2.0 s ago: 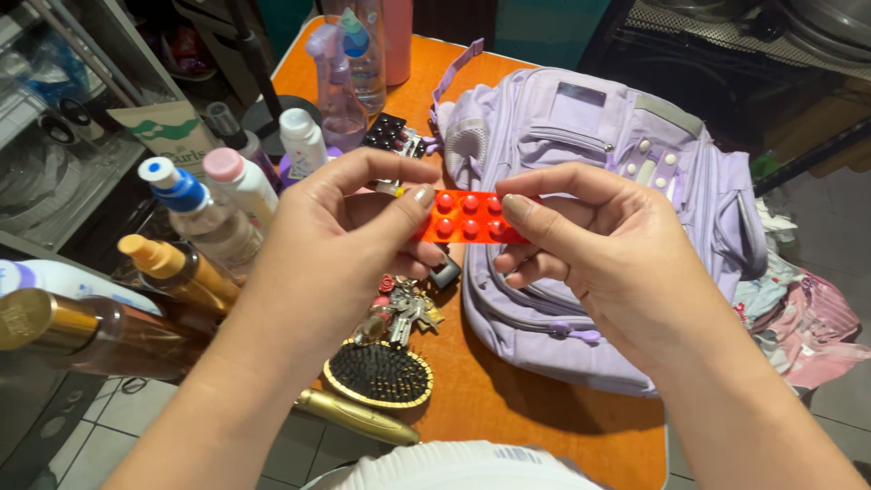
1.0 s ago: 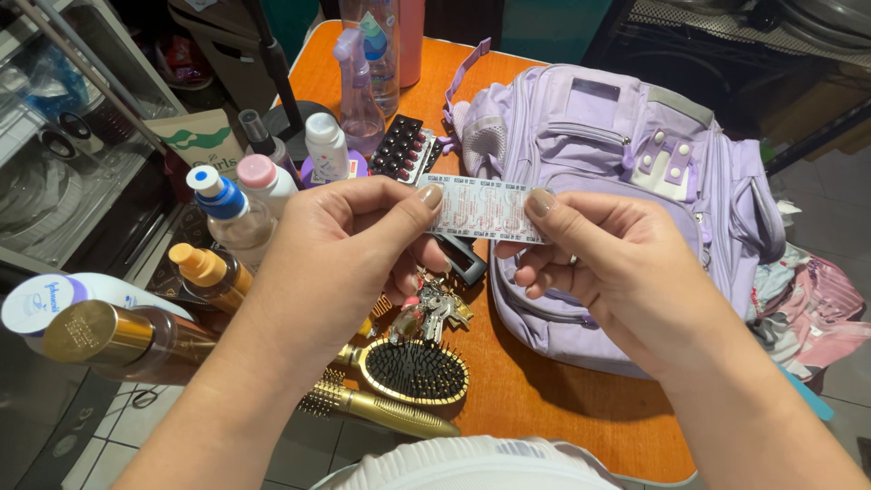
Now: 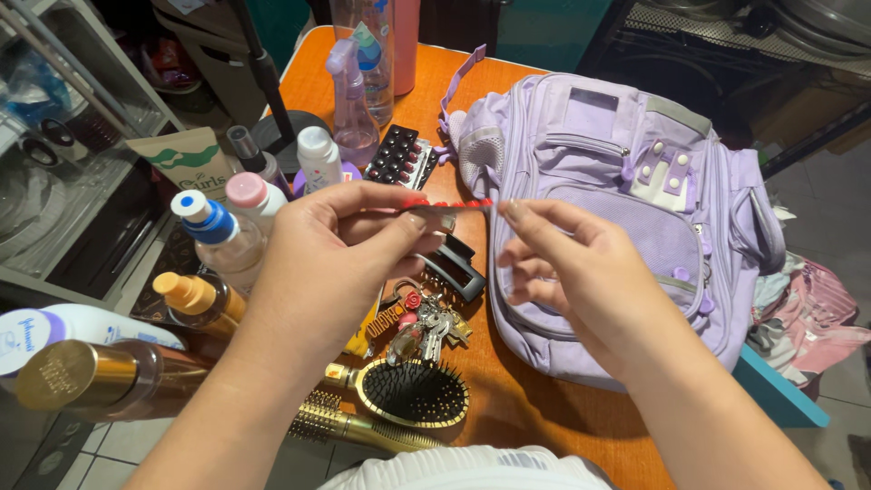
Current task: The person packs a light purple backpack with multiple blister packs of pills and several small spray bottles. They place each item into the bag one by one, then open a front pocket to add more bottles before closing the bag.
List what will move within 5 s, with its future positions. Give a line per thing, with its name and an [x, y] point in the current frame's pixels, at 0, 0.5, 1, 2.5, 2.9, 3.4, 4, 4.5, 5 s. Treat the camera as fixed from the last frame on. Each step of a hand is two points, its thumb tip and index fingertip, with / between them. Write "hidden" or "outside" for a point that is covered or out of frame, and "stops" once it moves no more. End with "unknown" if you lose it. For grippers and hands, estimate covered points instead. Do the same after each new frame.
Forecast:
red pill blister pack: [449, 206] [435, 163] [404, 148] [381, 155] stops
light purple backpack: [615, 225] [615, 225] [615, 225] [615, 225] [595, 237] [596, 239] [598, 239] [599, 238] [606, 234]
left hand: [416, 218]/[423, 207] [394, 230]/[398, 203] [386, 238]/[393, 225] [553, 261]/[551, 248] [689, 296]/[698, 257] [740, 307]/[744, 272] [735, 243]/[729, 237] [752, 245]/[739, 235] [756, 291]/[765, 246]
right hand: [519, 214]/[494, 219] [456, 167]/[455, 168] [417, 142]/[423, 143] [755, 161]/[767, 142] [725, 212]/[704, 216] [724, 238]/[709, 227] [786, 246]/[775, 239] [729, 279]/[711, 274] [751, 282]/[748, 292]

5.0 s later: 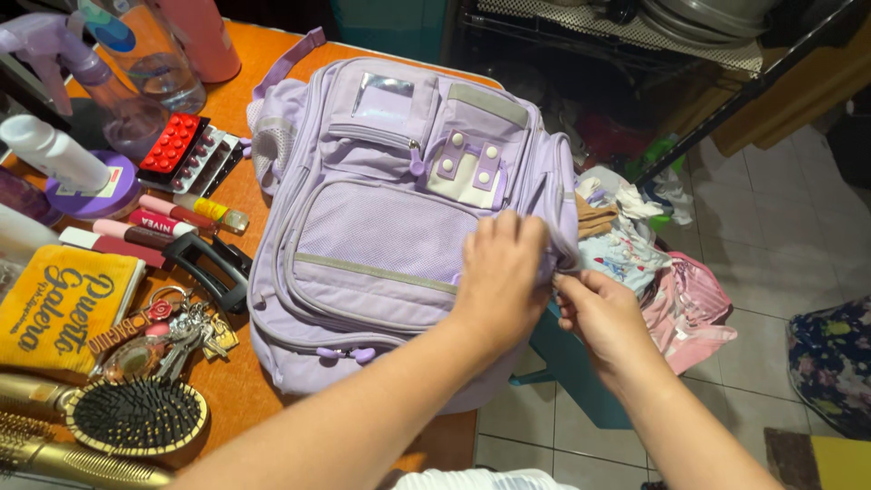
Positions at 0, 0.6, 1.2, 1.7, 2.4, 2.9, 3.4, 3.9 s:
left hand: [540, 287]/[537, 240] [561, 282]/[559, 279] [563, 292]/[566, 280] [546, 245]/[540, 240] [541, 260]/[534, 249] [541, 205]/[521, 198] [571, 173]/[552, 156] [379, 230]/[353, 176]
right hand: [558, 276]/[557, 287] [583, 272]/[570, 277] [559, 251]/[554, 259] [557, 264]/[552, 267] [554, 265]/[565, 256] [560, 274]/[575, 269] [567, 277]/[581, 269] [469, 172]/[472, 116]

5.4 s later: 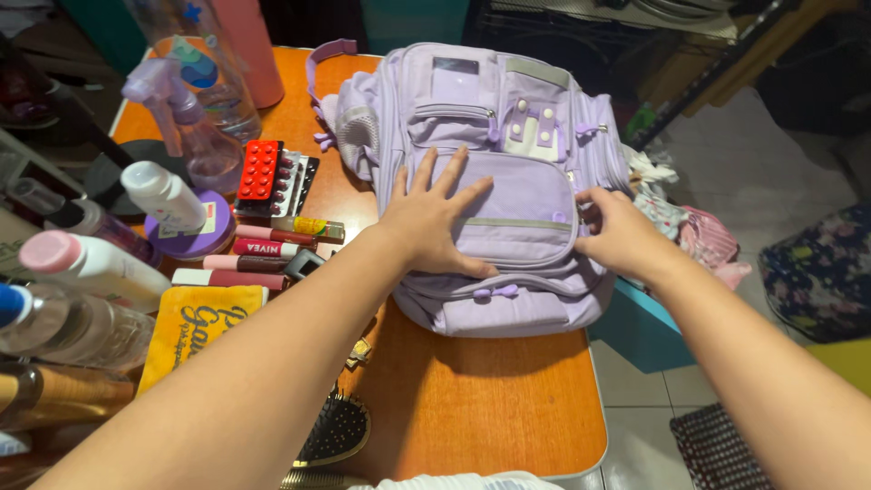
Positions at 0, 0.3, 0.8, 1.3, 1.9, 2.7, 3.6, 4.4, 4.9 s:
left hand: [482, 278]/[487, 182] [478, 277]/[490, 186] [479, 268]/[484, 182] [470, 172]/[483, 179] [471, 163]/[483, 167] [402, 232]/[402, 228] [501, 313]/[498, 269] [479, 178]/[477, 130] [475, 147]/[459, 156]
right hand: [570, 242]/[577, 199] [589, 228]/[584, 204] [577, 263]/[588, 260] [433, 266]/[457, 279] [398, 254]/[412, 258] [520, 253]/[512, 239] [533, 232]/[518, 214] [527, 128]/[545, 120] [583, 211]/[589, 209]

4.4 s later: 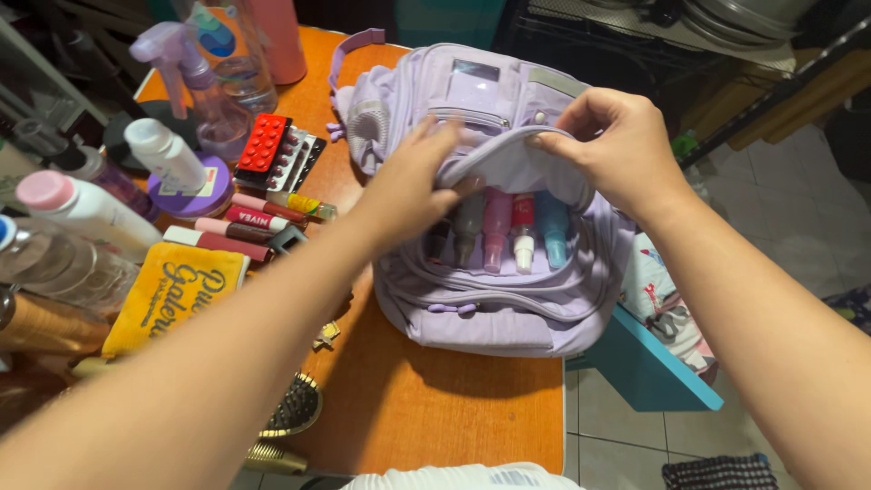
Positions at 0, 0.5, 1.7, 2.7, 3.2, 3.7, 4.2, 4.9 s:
small blue spray bottle: [553, 226] [553, 226] [578, 247] [469, 96] [471, 109] [478, 123] [469, 115] [402, 55]
left hand: [480, 186]/[484, 137] [484, 154]/[469, 161] [469, 163]/[455, 172] [459, 175]/[456, 171] [461, 177]/[456, 171] [459, 169]/[453, 169] [459, 169]/[455, 172] [464, 173]/[454, 179]
right hand: [537, 141]/[558, 136] [585, 237]/[593, 235] [578, 270]/[612, 265] [523, 47]/[478, 58] [488, 56]/[440, 36] [487, 73]/[440, 49] [479, 64]/[432, 44] outside

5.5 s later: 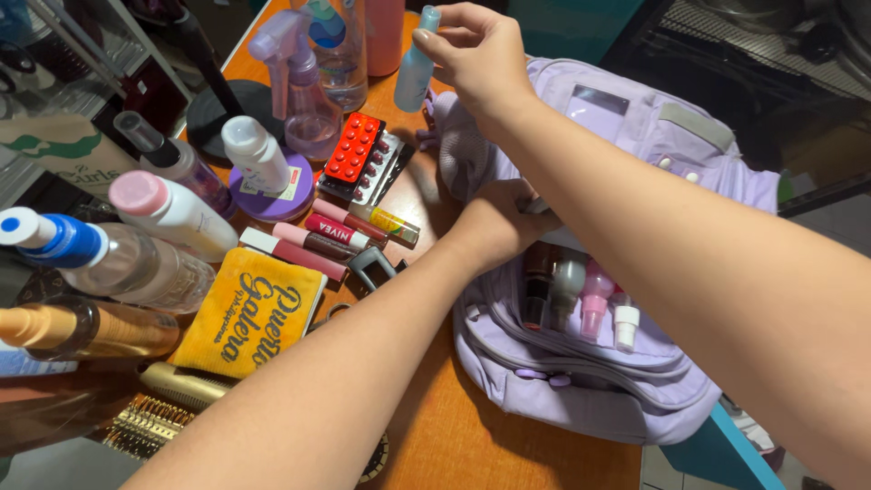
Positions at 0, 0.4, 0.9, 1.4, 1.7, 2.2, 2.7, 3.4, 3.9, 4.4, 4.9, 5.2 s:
small blue spray bottle: [416, 64] [385, 85] [377, 84] stops
clear spray bottle with red label and white cap: [626, 316] [626, 316] [626, 316] [626, 316] [626, 316] [626, 316] [637, 301] [636, 306] [648, 309] [706, 322] [783, 278] [858, 199]
left hand: [566, 217]/[554, 210] [566, 228]/[556, 221] [557, 225]/[539, 242] [561, 213]/[549, 212] [571, 211]/[564, 203] [568, 203]/[562, 200] [566, 201]/[558, 203] [563, 203]/[555, 199] [564, 205]/[556, 200] [565, 203]/[557, 200] stops
right hand: [418, 33]/[421, 23] [382, 70]/[386, 52] [382, 96]/[403, 44] [640, 170]/[624, 148] [783, 287]/[757, 264] [760, 339]/[746, 320] [616, 316]/[649, 312] [614, 322]/[645, 324] [629, 320]/[660, 328] [700, 329]/[720, 322] [808, 253]/[784, 245] outside/[835, 142]

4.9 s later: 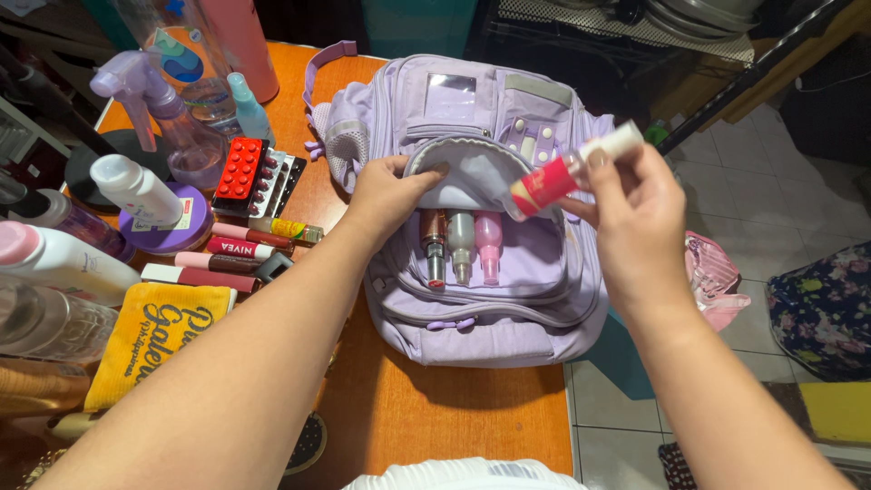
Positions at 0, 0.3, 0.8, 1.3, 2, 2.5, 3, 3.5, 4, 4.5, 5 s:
clear spray bottle with red label and white cap: [569, 173] [534, 86] [501, 72] [550, 104] [520, 125] [471, 102] [352, 67] [286, 73] [257, 67] [255, 80] [255, 80]
left hand: [442, 174]/[439, 174] [438, 172]/[436, 171] [439, 171]/[438, 168] [439, 172]/[437, 172] [438, 176]/[437, 171] [430, 193]/[439, 181] [437, 220]/[430, 207] [433, 221]/[437, 205] [429, 226]/[433, 209] [473, 258]/[459, 182] [503, 159]/[476, 162]
right hand: [596, 154]/[584, 154] [606, 31]/[551, 58] outside/[525, 20] [556, 38]/[493, 34] [541, 47]/[479, 24] [524, 23]/[468, 18] [411, 16]/outside [291, 48]/[298, 39] [258, 61]/[260, 47] [389, 86]/[378, 79] [634, 225]/[621, 215]

